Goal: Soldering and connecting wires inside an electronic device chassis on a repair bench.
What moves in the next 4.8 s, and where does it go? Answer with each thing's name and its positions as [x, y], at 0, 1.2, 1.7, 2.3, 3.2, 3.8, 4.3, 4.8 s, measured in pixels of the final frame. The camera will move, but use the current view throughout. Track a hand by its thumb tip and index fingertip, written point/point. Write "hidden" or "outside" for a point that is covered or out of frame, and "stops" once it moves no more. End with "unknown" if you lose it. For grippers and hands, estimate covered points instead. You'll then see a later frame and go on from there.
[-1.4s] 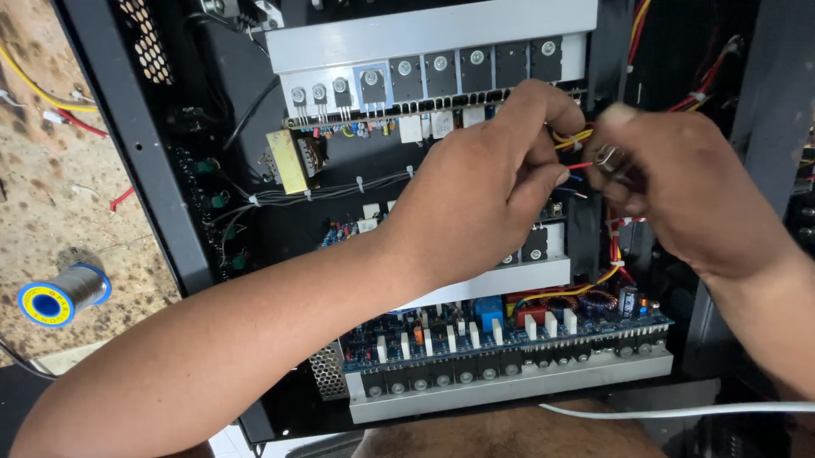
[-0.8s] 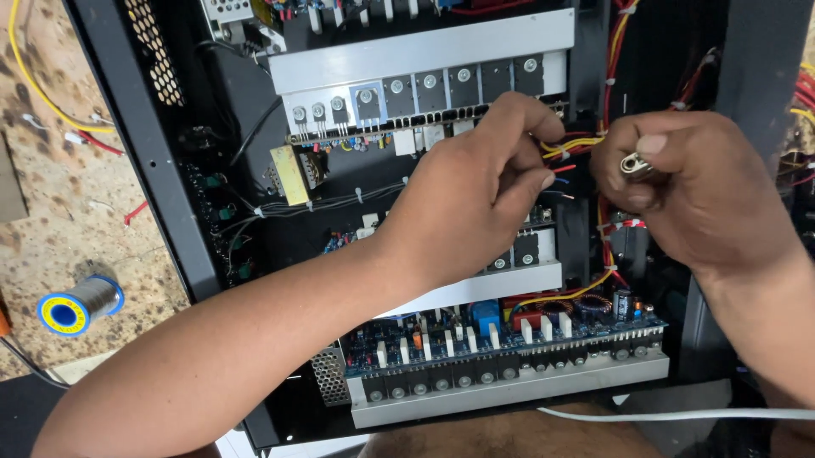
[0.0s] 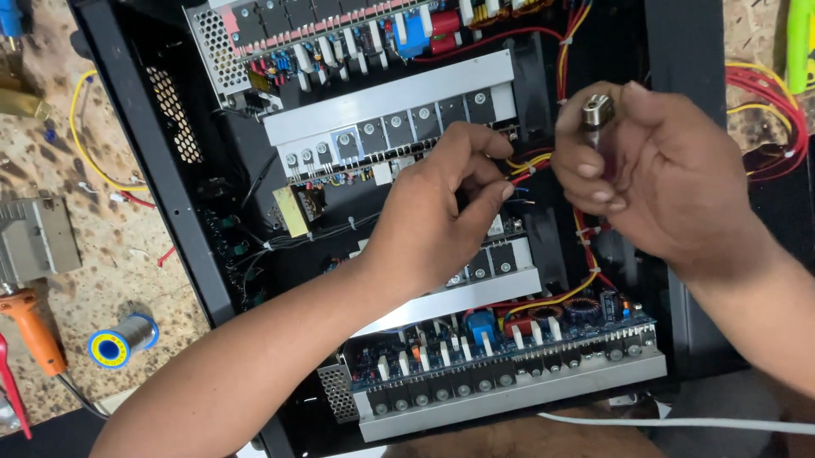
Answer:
purple lighter: [601, 127] [596, 167] [554, 180] [540, 182] stops
right hand: [626, 96]/[567, 131] [573, 151]/[574, 207] [566, 145]/[578, 199] [556, 155]/[556, 194] [552, 155]/[551, 203] stops

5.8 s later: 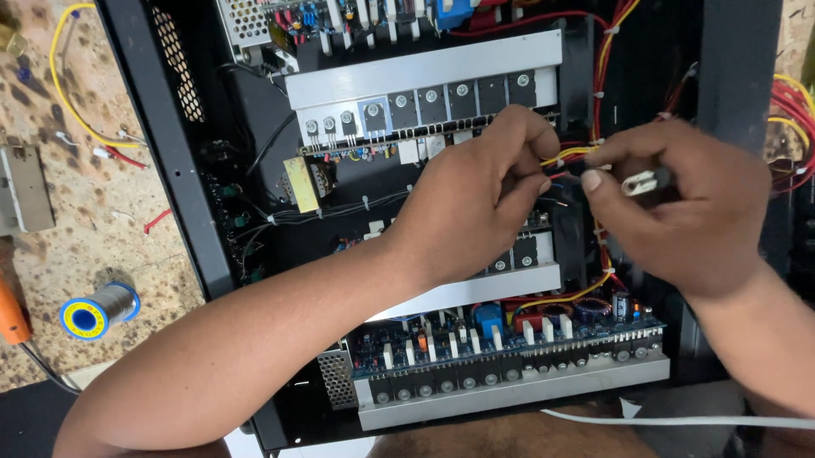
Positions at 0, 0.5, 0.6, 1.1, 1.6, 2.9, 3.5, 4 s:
purple lighter: [647, 183] [589, 202] [578, 199] [599, 192] [626, 183] [615, 179] [582, 182] [577, 180]
thin red and blue wires: [556, 177] [552, 180] [547, 184] [557, 171] [553, 173] [536, 151] [547, 172] [549, 175]
left hand: [545, 184]/[548, 156] [529, 186]/[548, 158] [524, 189]/[544, 160] [545, 182]/[555, 138] [543, 176]/[549, 125] [530, 161]/[536, 125] [537, 171]/[542, 137] [541, 175]/[543, 141]
right hand: [588, 178]/[602, 152] [567, 181]/[565, 176] [561, 195]/[565, 185] [735, 125]/[739, 99] [566, 189]/[577, 154] [621, 135]/[586, 183] [586, 147]/[589, 203] [596, 151]/[602, 201]

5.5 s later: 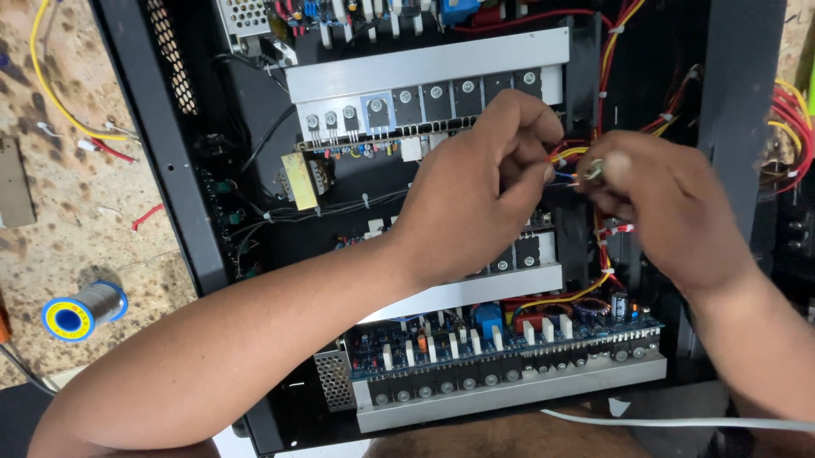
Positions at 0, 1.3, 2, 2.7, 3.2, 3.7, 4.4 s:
left hand: [548, 169]/[551, 141] [546, 168]/[553, 127] [546, 176]/[552, 134] [541, 183]/[557, 143] [549, 183]/[553, 187] [547, 181]/[547, 186] [544, 179]/[538, 187]
right hand: [606, 158]/[584, 184] outside outside [570, 172]/[572, 166] [578, 165]/[593, 161] [569, 171]/[592, 165] [577, 163]/[574, 164]

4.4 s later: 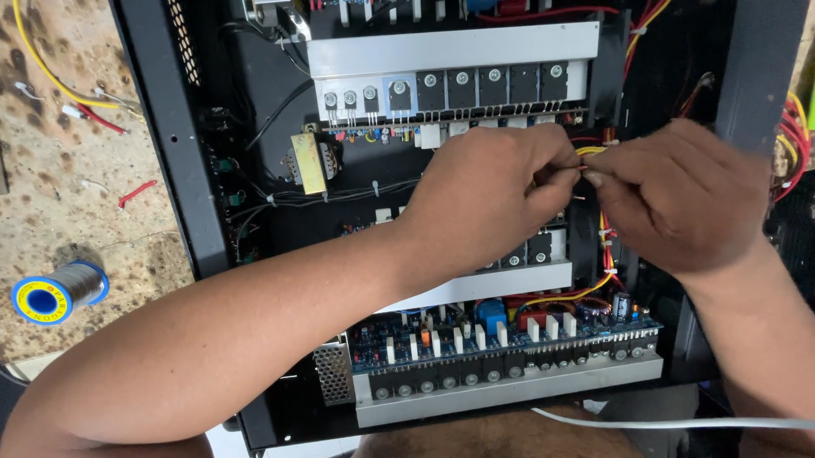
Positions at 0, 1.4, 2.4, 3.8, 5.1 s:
thin red and blue wires: [579, 168] [577, 151] [577, 163] [584, 163] [583, 167]
left hand: [568, 175]/[558, 182] [567, 158]/[560, 177] [559, 167]/[557, 174] [562, 163]/[565, 171] [562, 164]/[568, 166]
right hand: [596, 161]/[592, 162] [597, 157]/[600, 133] [594, 166]/[590, 165] [587, 160]/[602, 157] [581, 158]/[599, 167]

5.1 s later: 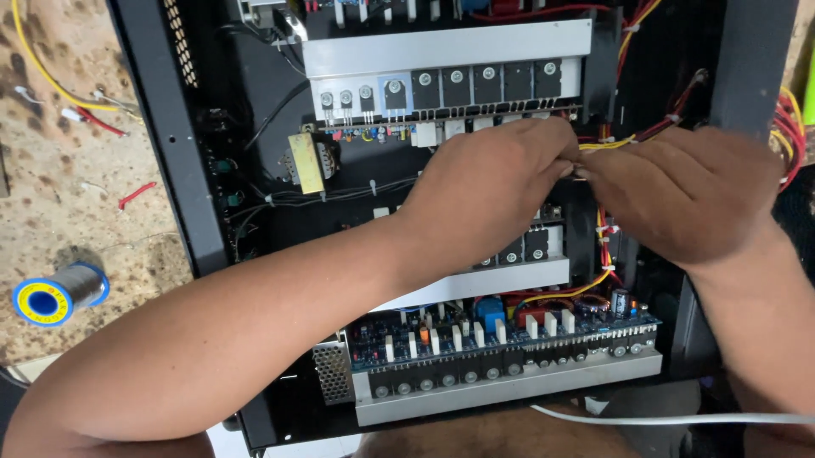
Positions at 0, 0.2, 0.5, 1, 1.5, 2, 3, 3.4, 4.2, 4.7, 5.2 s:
thin red and blue wires: [576, 163] [574, 160] [578, 160] [575, 157] [571, 155] [568, 146] [543, 169] [506, 150] [528, 160] [570, 170] [582, 163]
left hand: [554, 160]/[562, 162] [559, 165]/[557, 163] [563, 161]/[557, 157] [558, 159]/[547, 162] [557, 158]/[552, 155] [560, 152]/[570, 129] [513, 112]/[533, 85] [482, 157]/[472, 140] [520, 174]/[487, 176] [569, 177]/[578, 175] [571, 168]/[575, 172]
right hand: [574, 154]/[593, 163] [591, 161]/[592, 177] [615, 163]/[623, 132] [616, 146]/[617, 155] [600, 178]/[610, 160] [657, 158]/[626, 135] [598, 153]/[595, 138] [544, 143]/[525, 125] [574, 174]/[559, 168] [602, 170]/[590, 165] [614, 177]/[602, 168]

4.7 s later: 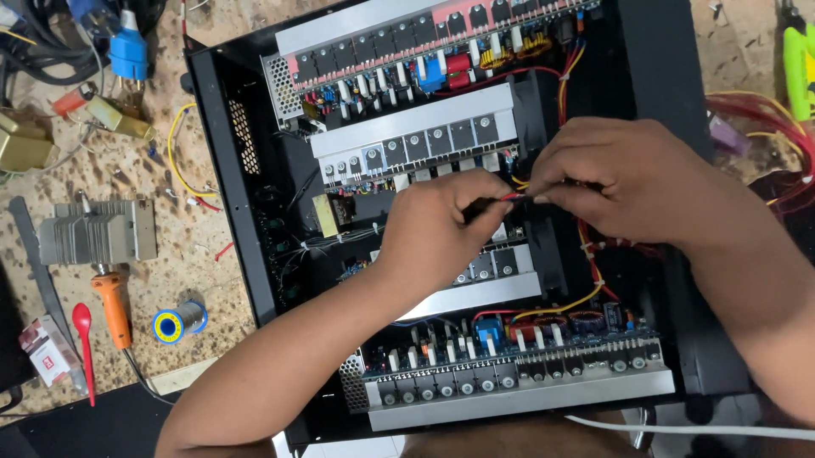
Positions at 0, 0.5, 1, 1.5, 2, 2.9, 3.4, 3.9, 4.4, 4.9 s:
thin red and blue wires: [512, 197] [513, 190] [516, 195] [510, 189] [507, 188] [511, 189] [506, 181] [507, 172] [515, 163] [524, 151]
left hand: [504, 202]/[511, 200] [507, 195]/[512, 198] [503, 202]/[512, 204] [500, 196]/[504, 202] [500, 193]/[500, 200] [499, 194]/[500, 200] [497, 191]/[501, 196] [503, 179]/[510, 170] [510, 168]/[516, 161] [517, 149]/[526, 145]
right hand: [548, 194]/[535, 191] [542, 198]/[528, 191] [536, 183]/[553, 187] [541, 182]/[523, 176] [536, 173]/[536, 160] [539, 184]/[534, 183] [523, 196]/[530, 189] [564, 154]/[550, 129] [554, 154]/[537, 145] [537, 188]/[509, 198]

